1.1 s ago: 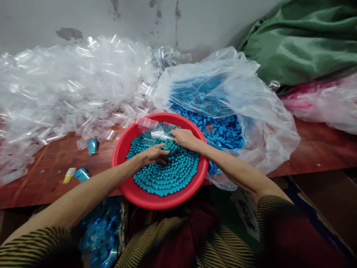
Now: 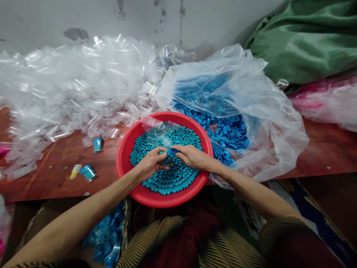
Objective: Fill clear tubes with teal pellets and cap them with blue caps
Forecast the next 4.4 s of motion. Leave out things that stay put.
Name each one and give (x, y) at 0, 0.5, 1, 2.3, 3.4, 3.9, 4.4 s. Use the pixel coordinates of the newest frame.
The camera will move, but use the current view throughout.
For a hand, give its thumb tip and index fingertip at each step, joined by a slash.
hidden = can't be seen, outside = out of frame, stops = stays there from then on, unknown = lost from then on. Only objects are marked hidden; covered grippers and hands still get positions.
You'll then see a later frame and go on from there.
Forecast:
clear tube with teal pellets: (166, 156) (165, 157) (166, 160) (166, 159) (164, 166) (158, 174) hidden
blue cap: (174, 150) (172, 149) (168, 151) (173, 151) (163, 157) (155, 165) hidden
left hand: (170, 154)/(167, 152) (172, 157)/(169, 151) (172, 158)/(171, 153) (171, 160)/(168, 154) (170, 160)/(168, 156) (163, 166)/(160, 166) unknown
right hand: (175, 154)/(169, 150) (174, 153)/(169, 149) (174, 154)/(168, 151) (169, 154)/(170, 146) (159, 178)/(161, 154) (150, 188)/(152, 159) (199, 145)/(195, 139)

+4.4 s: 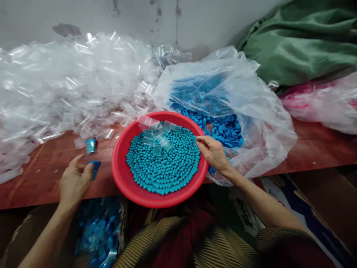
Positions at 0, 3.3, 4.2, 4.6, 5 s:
handful of blue caps: hidden (221, 100) (209, 98) (184, 122) (198, 120)
right hand: (196, 144)/(193, 138) (215, 104)/(214, 101) (199, 110)/(198, 101) (181, 124)/(179, 120) (205, 114)/(201, 113)

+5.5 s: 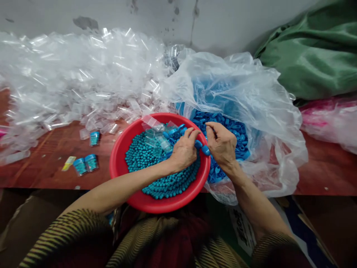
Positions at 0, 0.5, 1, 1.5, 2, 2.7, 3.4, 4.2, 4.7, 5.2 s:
handful of blue caps: (184, 137) (172, 143) stops
clear tube with teal pellets: hidden hidden (153, 146) (150, 145) (154, 150) (164, 150) (162, 141) (145, 165) (163, 158) (160, 161)
empty clear tube: hidden hidden hidden hidden (141, 129) (130, 135) (144, 128) stops
left hand: (191, 147)/(200, 133) (151, 149)/(155, 146) (152, 137)/(153, 142) (148, 135)/(149, 141) (153, 141)/(151, 144) (136, 130)/(136, 135) (146, 130)/(146, 123) (142, 171)/(142, 170) (172, 159)/(167, 156) (166, 158)/(160, 158)
right hand: (209, 128)/(204, 125) (164, 148)/(165, 144) (155, 150)/(157, 152) (155, 148)/(157, 152) (159, 152)/(160, 153) (160, 154)/(162, 143) (159, 149)/(163, 143) (162, 171)/(160, 171) (175, 149)/(174, 150) (175, 147)/(169, 147)

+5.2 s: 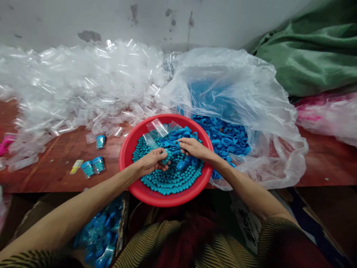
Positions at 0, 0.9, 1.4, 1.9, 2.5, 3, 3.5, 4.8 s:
clear tube with teal pellets: (166, 158) (164, 158) (164, 158) (164, 156) (162, 160) (162, 161) (100, 167) (102, 168)
blue cap: (180, 145) (167, 149) (167, 151) (166, 149) (162, 151) (160, 152) (103, 162) (104, 162)
left hand: (172, 154)/(166, 156) (170, 157)/(168, 148) (170, 156)/(169, 145) (167, 156)/(166, 149) (169, 157)/(168, 147) (168, 154)/(166, 150) (98, 154)/(97, 145) (174, 152)/(171, 150)
right hand: (179, 144)/(174, 145) (173, 148)/(172, 151) (172, 150)/(174, 155) (174, 153)/(168, 148) (158, 171)/(162, 143) (156, 171)/(158, 143) (162, 175)/(159, 176) (183, 152)/(184, 151)

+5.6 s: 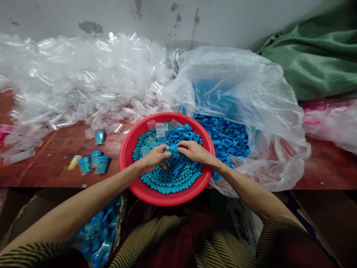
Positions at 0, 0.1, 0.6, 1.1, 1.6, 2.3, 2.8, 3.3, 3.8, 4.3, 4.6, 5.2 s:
clear tube with teal pellets: (168, 154) (166, 151) (167, 152) (168, 153) (169, 152) (166, 152) (166, 155) (166, 155) (166, 160) (133, 154) (113, 150) (113, 150)
blue cap: (175, 148) (175, 143) (172, 145) (172, 147) (172, 147) (166, 147) (167, 149) (168, 149) (164, 152) (133, 147) (113, 144) (113, 144)
left hand: (175, 153)/(171, 152) (174, 152)/(170, 150) (174, 152)/(172, 149) (175, 155)/(172, 149) (177, 152)/(172, 149) (172, 148)/(170, 147) (172, 150)/(170, 148) (171, 153)/(169, 144) (173, 152)/(170, 152) unknown
right hand: (178, 147)/(174, 148) (178, 145)/(174, 144) (174, 149)/(171, 145) (174, 148)/(170, 143) (175, 151)/(166, 145) (177, 148)/(173, 136) (173, 160)/(165, 148) (171, 155)/(168, 149) (161, 171)/(161, 146) (175, 160)/(173, 158) (169, 162)/(166, 162) (177, 157)/(177, 160)

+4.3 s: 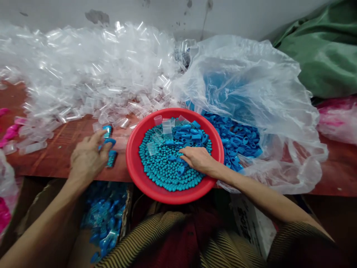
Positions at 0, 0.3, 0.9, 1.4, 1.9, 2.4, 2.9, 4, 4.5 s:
clear tube with teal pellets: (140, 150) (120, 145) stops
blue cap: (139, 143) (120, 140) stops
clear tube with teal pellets: hidden hidden (163, 158) (176, 151) (178, 151) (177, 150) (175, 154) (167, 152) (170, 155)
blue cap: hidden hidden hidden hidden (184, 146) (180, 146) (178, 149) (170, 146) (173, 147)
right hand: (181, 157)/(179, 155) (176, 159)/(172, 160) (183, 155)/(183, 158) (188, 151)/(187, 147) (186, 148)/(181, 147) (185, 147)/(183, 155) (184, 150)/(182, 158) (183, 153)/(181, 142) (176, 156)/(174, 146)

